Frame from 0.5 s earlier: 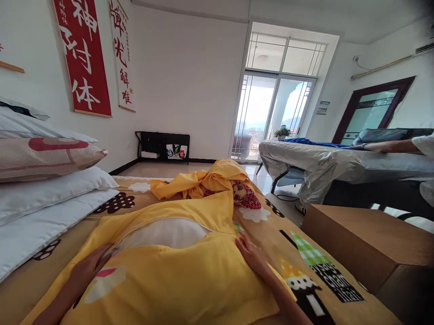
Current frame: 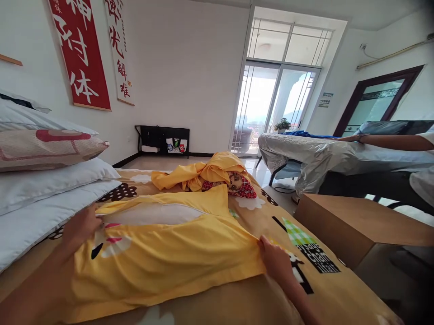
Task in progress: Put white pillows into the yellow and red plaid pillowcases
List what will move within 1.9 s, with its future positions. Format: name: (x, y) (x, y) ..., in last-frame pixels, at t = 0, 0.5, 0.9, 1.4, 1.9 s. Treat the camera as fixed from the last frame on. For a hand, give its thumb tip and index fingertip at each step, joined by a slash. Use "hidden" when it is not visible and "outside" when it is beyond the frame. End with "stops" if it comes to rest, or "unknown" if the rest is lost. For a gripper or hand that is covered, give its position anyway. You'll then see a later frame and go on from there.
white pillow in yellow pillowcase: (166, 248) (165, 251) (160, 256) (159, 252) (165, 256)
left hand: (99, 214)/(100, 213) (118, 229)/(118, 224) (163, 235)/(154, 237) (157, 222)/(148, 228) (169, 240)/(171, 241)
right hand: (258, 241)/(257, 247) (258, 256)/(257, 243) (258, 270)/(256, 257) (268, 244)/(259, 237) (218, 240)/(211, 227)

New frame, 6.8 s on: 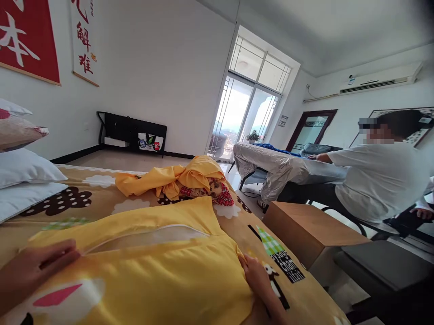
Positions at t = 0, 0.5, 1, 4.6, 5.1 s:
white pillow in yellow pillowcase: (149, 275) (150, 277) (154, 289) (104, 309) (112, 304)
right hand: (242, 254)/(241, 262) (251, 261)/(249, 266) (253, 219)/(255, 207) (227, 290)/(230, 293) unknown

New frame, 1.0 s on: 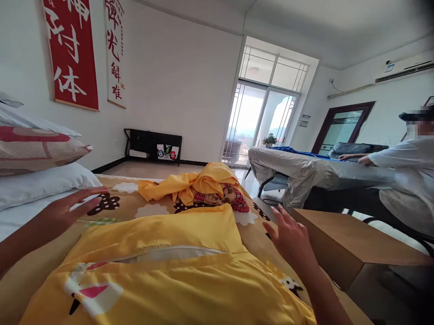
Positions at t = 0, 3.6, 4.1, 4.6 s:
white pillow in yellow pillowcase: (170, 282) (129, 299) (136, 293) (139, 288)
right hand: (267, 224)/(269, 213) (241, 298)/(246, 303) unknown

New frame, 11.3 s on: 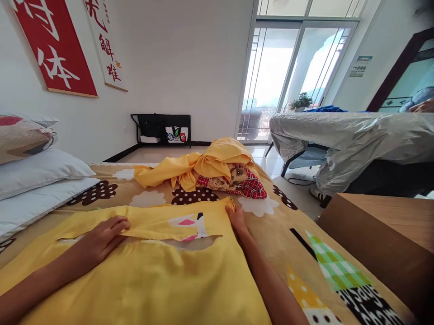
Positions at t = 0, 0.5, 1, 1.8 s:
white pillow in yellow pillowcase: (146, 275) (130, 286) (88, 282) (118, 276)
right hand: (226, 206)/(226, 211) (220, 200)/(225, 199) (242, 149)/(247, 154) (255, 310)/(256, 292)

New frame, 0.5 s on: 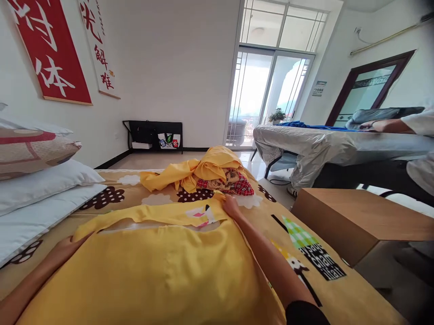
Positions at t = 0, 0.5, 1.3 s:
white pillow in yellow pillowcase: (156, 266) (140, 253) (149, 257)
right hand: (221, 196)/(224, 196) (238, 158)/(241, 161) (251, 266)/(251, 257)

